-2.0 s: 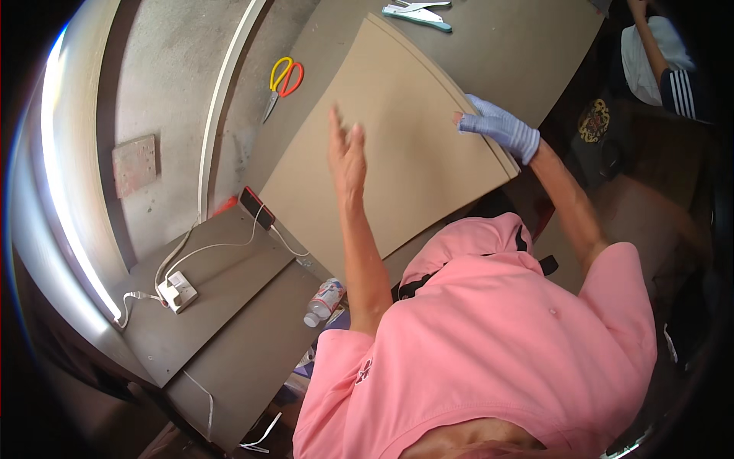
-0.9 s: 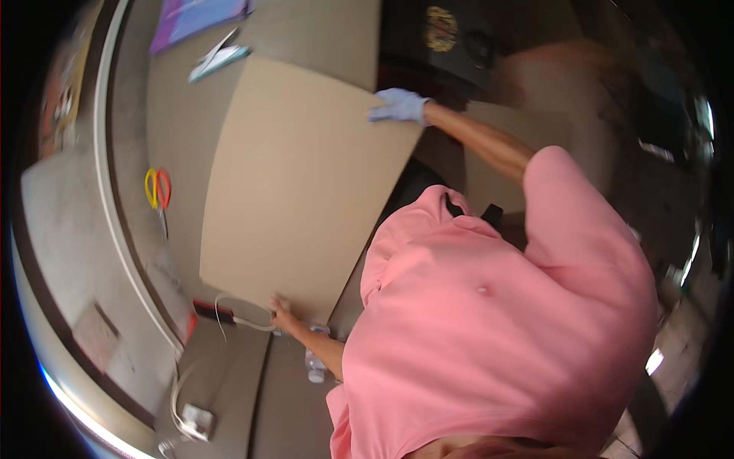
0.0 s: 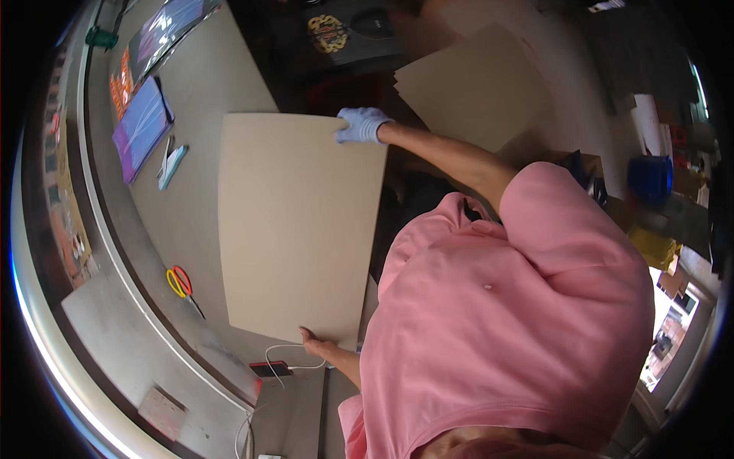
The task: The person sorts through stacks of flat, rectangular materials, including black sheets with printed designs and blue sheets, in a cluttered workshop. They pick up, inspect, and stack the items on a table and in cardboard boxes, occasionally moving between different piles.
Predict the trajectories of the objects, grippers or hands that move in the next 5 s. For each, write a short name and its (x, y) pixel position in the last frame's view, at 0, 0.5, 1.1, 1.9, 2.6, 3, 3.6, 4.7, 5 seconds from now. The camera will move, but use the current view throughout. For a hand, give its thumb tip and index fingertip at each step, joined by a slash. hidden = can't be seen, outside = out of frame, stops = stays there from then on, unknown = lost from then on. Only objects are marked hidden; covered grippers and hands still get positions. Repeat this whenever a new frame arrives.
stack of large tan cardboard sheets: (298, 224) (316, 214) (364, 175) (476, 94) (474, 93) (459, 103) stops
left hand: (301, 328)/(304, 324) (323, 342)/(318, 332) (318, 305)/(320, 302) (440, 148)/(429, 153) (441, 140)/(422, 145) (463, 144)/(449, 147) (534, 265)/(533, 262) (512, 376)/(507, 371) (494, 394)/(489, 384)
right hand: (338, 139)/(344, 122) (360, 134)/(358, 123) (450, 136)/(452, 131) (547, 102)/(549, 99) (542, 100)/(542, 99) (512, 115)/(507, 105) (488, 137)/(479, 138) (461, 399)/(457, 394) (421, 400)/(420, 394)

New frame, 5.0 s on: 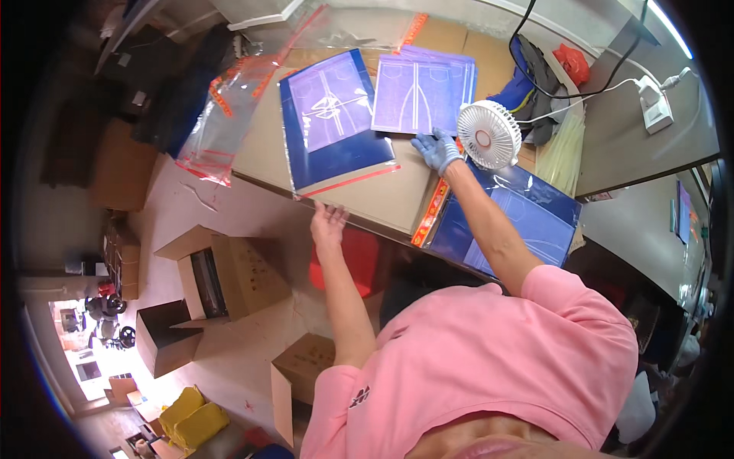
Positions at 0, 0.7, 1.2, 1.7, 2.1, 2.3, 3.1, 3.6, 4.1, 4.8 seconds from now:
stack of purple jeans-print sheets: (422, 94) (422, 94) (421, 80) (410, 76) (354, 80) (346, 77) (332, 111) (333, 136) (314, 135) (311, 132)
bundle of plastic-wrapped dark blue packets: (334, 122) (334, 122) (334, 122) (336, 116) (314, 123) (312, 124) (295, 137) (287, 138) (287, 107) (302, 96)
left hand: (315, 201)/(328, 204) (315, 187)/(320, 195) (291, 192)/(282, 199) (313, 159)/(298, 158) (286, 158)/(289, 141) (284, 159)/(289, 142) (275, 177)/(278, 158) (282, 170)/(285, 160) (292, 173)/(294, 163) (295, 158)/(301, 154)
right hand: (436, 127)/(428, 131) (442, 123)/(439, 130) (438, 114)/(439, 119) (446, 108)/(451, 108) (430, 107)/(440, 98) (433, 102)/(435, 92) (383, 149)/(391, 136) (381, 163)/(394, 154) (360, 161)/(371, 151) (371, 165)/(401, 149)

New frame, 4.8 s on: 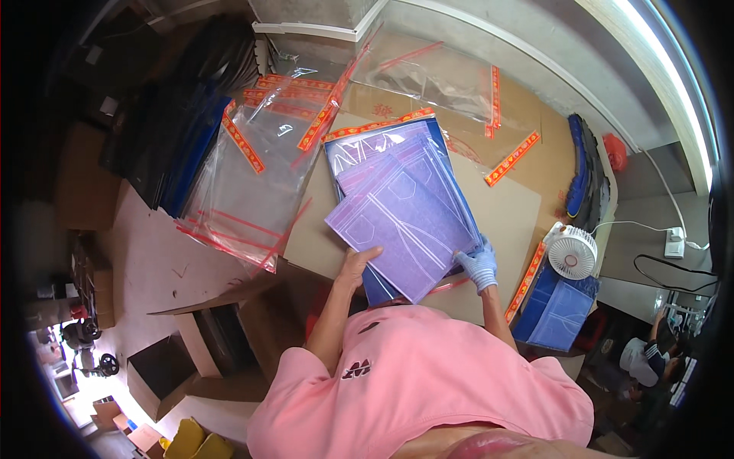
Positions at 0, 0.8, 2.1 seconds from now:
stack of purple jeans-print sheets: (404, 221) (343, 217) (261, 157)
bundle of plastic-wrapped dark blue packets: (373, 155) (297, 148) (303, 134)
left hand: (381, 250)/(378, 237) (318, 244)/(311, 221) (314, 213)/(301, 182)
right hand: (457, 255)/(481, 237) (404, 239)/(408, 233) (492, 297)/(512, 299)

